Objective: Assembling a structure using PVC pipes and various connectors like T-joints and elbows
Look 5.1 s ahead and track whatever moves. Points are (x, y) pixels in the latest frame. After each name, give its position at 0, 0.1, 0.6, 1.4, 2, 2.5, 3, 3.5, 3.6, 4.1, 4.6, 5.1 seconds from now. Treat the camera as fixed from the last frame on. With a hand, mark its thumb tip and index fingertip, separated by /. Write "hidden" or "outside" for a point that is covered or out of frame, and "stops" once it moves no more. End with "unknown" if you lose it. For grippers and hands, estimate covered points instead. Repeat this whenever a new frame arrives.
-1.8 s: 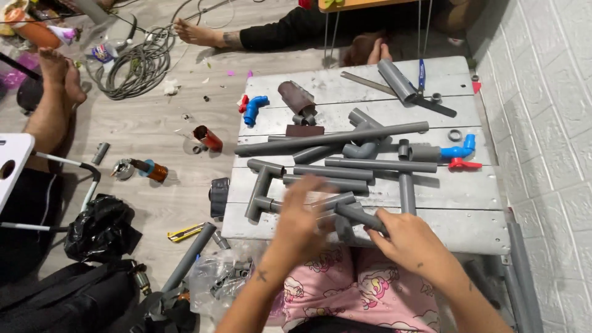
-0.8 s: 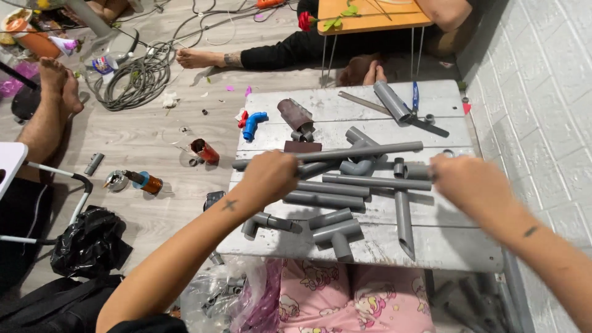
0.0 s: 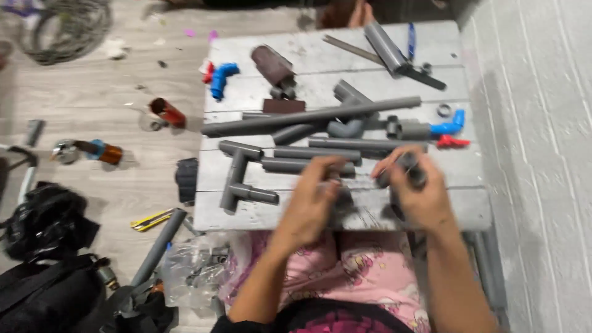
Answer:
grey T-joint with inserts: (240, 154) (240, 154) (233, 146) (219, 158) (339, 225) (348, 244) (402, 242) (420, 248) (425, 251) (493, 293) outside outside
grey T-joint: (232, 191) (232, 191) (226, 177) (207, 190) (327, 247) (348, 264) (350, 258) (368, 269) (372, 272) (419, 301) outside outside
short grey pipe with sleeve: (412, 171) (429, 141) hidden hidden (399, 144) stops
left hand: (332, 179)/(340, 166) (283, 178)/(292, 197) (239, 178)/(222, 166) (234, 196)/(217, 180) (343, 254)/(328, 258) (367, 276)/(367, 279) (358, 266)/(358, 262) (376, 240)/(366, 274) (376, 244)/(368, 277) (421, 282)/(396, 308) outside outside
right hand: (387, 164)/(386, 162) (405, 142)/(409, 136) (365, 122)/(381, 119) (331, 136)/(336, 125) (314, 217)/(342, 224) (337, 236)/(355, 237) (366, 201)/(377, 223) (386, 206)/(399, 231) (389, 210)/(405, 237) (431, 251)/(438, 272) outside (415, 319)/outside

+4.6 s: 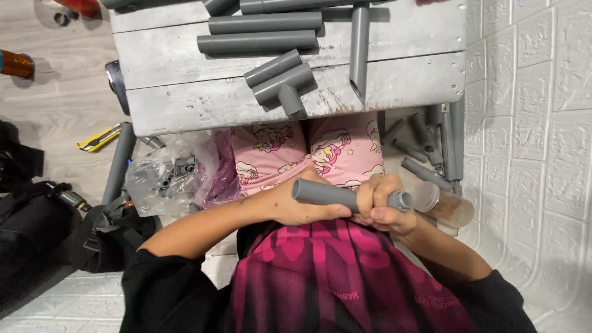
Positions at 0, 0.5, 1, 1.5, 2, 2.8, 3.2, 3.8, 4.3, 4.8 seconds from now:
grey T-joint with inserts: (393, 201) (375, 176) (314, 192) (325, 183) (317, 187) (300, 109) (280, 108) (269, 144) (314, 231) (309, 239)
grey T-joint: (324, 194) (312, 187) (325, 163) (337, 141) (345, 126) (362, 95) (347, 109) (337, 142) hidden hidden
short grey pipe: hidden hidden hidden (320, 152) (272, 109) (176, 20) (177, 10) stops
left hand: (348, 213)/(321, 220) (329, 209)/(296, 211) (308, 210)/(300, 194) (302, 145)/(300, 146) (308, 182)/(297, 183) (164, 27)/outside (288, 110)/(298, 102) (286, 169)/(288, 156) (308, 246)/(311, 232) (310, 244)/(309, 234)
right hand: (370, 217)/(385, 222) (359, 180)/(376, 194) (309, 205)/(312, 173) (318, 132)/(325, 138) (303, 178)/(315, 175) (374, 83)/(369, 51) (359, 103)/(352, 69) (378, 153)/(329, 130) (329, 215)/(322, 208) (335, 218)/(339, 215)

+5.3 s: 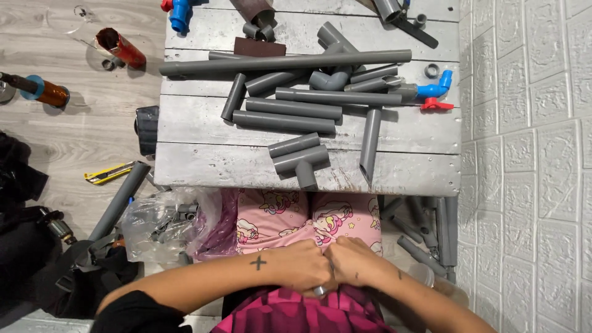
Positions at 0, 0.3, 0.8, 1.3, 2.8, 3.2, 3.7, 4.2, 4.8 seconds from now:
grey T-joint with inserts: (320, 290) (336, 276) (331, 277) (339, 152) hidden outside outside (286, 6) (300, 11)
grey T-joint: hidden hidden hidden hidden hidden (332, 48) (325, 51) (318, 54) (318, 54)
left hand: (320, 286)/(316, 284) (345, 289)/(334, 274) (339, 287)/(332, 276) (357, 177)/(342, 141) outside outside outside (289, 1)/outside (296, 8)/outside
right hand: (332, 278)/(338, 266) (337, 268)/(344, 253) (333, 266)/(341, 265) (323, 180)/(321, 179) outside (322, 70)/(329, 50) (303, 76)/(303, 60) (322, 42)/(323, 24) (324, 43)/(322, 42)

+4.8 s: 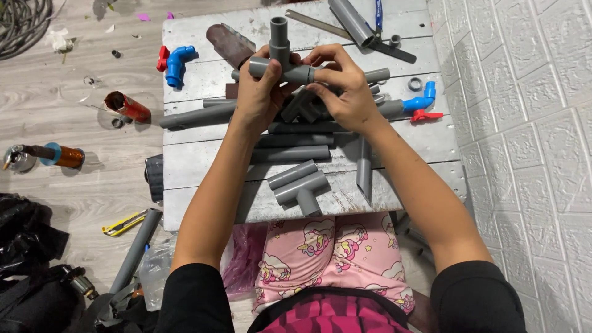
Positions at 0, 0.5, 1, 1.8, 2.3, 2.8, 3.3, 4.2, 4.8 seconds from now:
grey T-joint with inserts: (280, 65) (276, 59) (274, 62) (251, 53) (278, 65) (300, 80) (305, 81) (321, 95) (344, 110)
medium grey pipe with flared end: (320, 132) (320, 132) (320, 132) (333, 100) (382, 32) (349, 122) (298, 120) (574, 192) (477, 185)
left hand: (275, 65)/(289, 52) (283, 64)/(274, 41) (285, 64)/(271, 44) (275, 54)/(262, 37) (297, 71)/(291, 51) (311, 88)/(313, 66) (317, 95)/(319, 69) (338, 105)/(336, 77) (343, 123)/(354, 102)
right hand: (307, 89)/(305, 88) (312, 84)/(326, 82) (337, 91)/(335, 88) (364, 120)/(359, 113) (363, 60)/(363, 53) (324, 104)/(315, 90) (305, 105)/(308, 102) (531, 190)/(552, 179) (466, 201)/(456, 175)

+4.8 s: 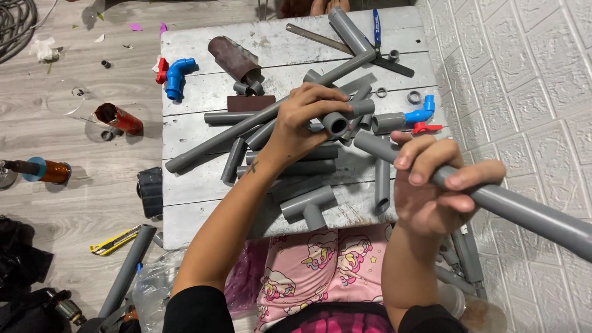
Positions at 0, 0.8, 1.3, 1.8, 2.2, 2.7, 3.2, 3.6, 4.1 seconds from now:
grey T-joint with inserts: (339, 118) (336, 128) (337, 124) (325, 102) (322, 117) (312, 87) (305, 100) (309, 115) (311, 127)
medium grey pipe with flared end: (481, 192) (462, 165) (464, 158) (486, 193) (385, 165) (358, 168) (352, 168) (341, 173) (332, 174)
left hand: (338, 131)/(350, 111) (347, 136)/(359, 110) (348, 142)/(352, 111) (333, 118)/(341, 91) (337, 128)/(348, 95) (324, 106)/(329, 81) (320, 107)/(306, 62) (328, 114)/(316, 94) (330, 127)/(323, 119)
right hand: (465, 207)/(454, 182) (411, 151)/(409, 147) (467, 156)/(468, 146) (489, 193)/(488, 181) (379, 174)/(409, 125) (349, 188)/(352, 148) (347, 185)/(345, 147) (334, 177)/(334, 146) (324, 174)/(328, 168)

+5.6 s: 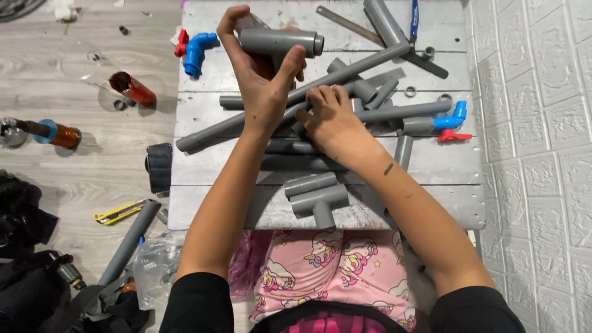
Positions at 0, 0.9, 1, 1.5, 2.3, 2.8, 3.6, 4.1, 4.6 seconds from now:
grey T-joint with inserts: (280, 43) (314, 70) (309, 68) (307, 76) (311, 67) (320, 73) (323, 91) (316, 69) (318, 70)
grey elbow connector: (305, 125) (355, 88) (350, 85) (345, 96) (366, 94) (384, 75) (387, 85) (354, 102) (349, 120)
left hand: (302, 54)/(245, 13) (331, 71)/(308, 53) (324, 62)/(308, 56) (336, 67)/(319, 70) (300, 64)/(309, 46) (323, 74)/(314, 56) (326, 72)/(322, 73) (299, 57)/(311, 46) (305, 83)/(314, 46)
right hand: (309, 127)/(306, 117) (338, 92)/(342, 60) (334, 94)/(339, 64) (326, 106)/(339, 88) (375, 94)/(347, 80) (368, 84)/(381, 49) (362, 107)/(384, 38) (348, 111)/(351, 96) (341, 122)/(342, 107)

